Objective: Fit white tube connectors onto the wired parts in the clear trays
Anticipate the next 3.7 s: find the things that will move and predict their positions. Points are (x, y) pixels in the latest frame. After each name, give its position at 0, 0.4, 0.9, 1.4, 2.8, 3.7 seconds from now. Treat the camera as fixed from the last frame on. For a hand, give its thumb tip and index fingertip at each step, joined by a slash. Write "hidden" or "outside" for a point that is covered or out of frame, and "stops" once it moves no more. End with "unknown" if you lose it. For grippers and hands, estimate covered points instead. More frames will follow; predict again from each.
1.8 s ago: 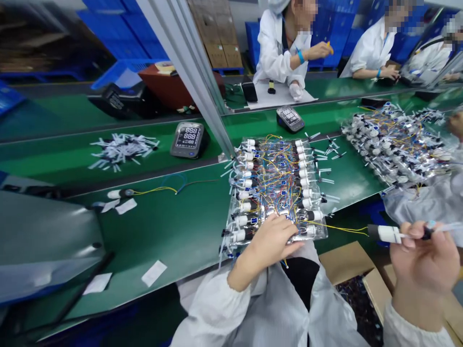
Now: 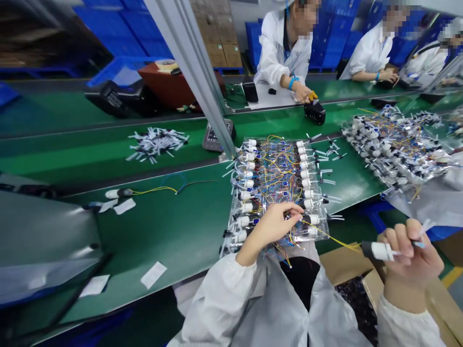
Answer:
white and black pump with yellow wires and tube connector: (379, 251) (402, 246) (342, 217) (317, 231) (104, 297) (326, 254)
left hand: (300, 215)/(304, 214) (297, 212)/(302, 210) (290, 224)/(298, 216) (325, 242)/(326, 227) outside/(115, 279) (343, 270)/(329, 250)
right hand: (419, 239)/(414, 240) (442, 247)/(446, 246) (365, 217)/(362, 214) (334, 230)/(330, 231) (331, 224)/(329, 225) (337, 224)/(336, 218)

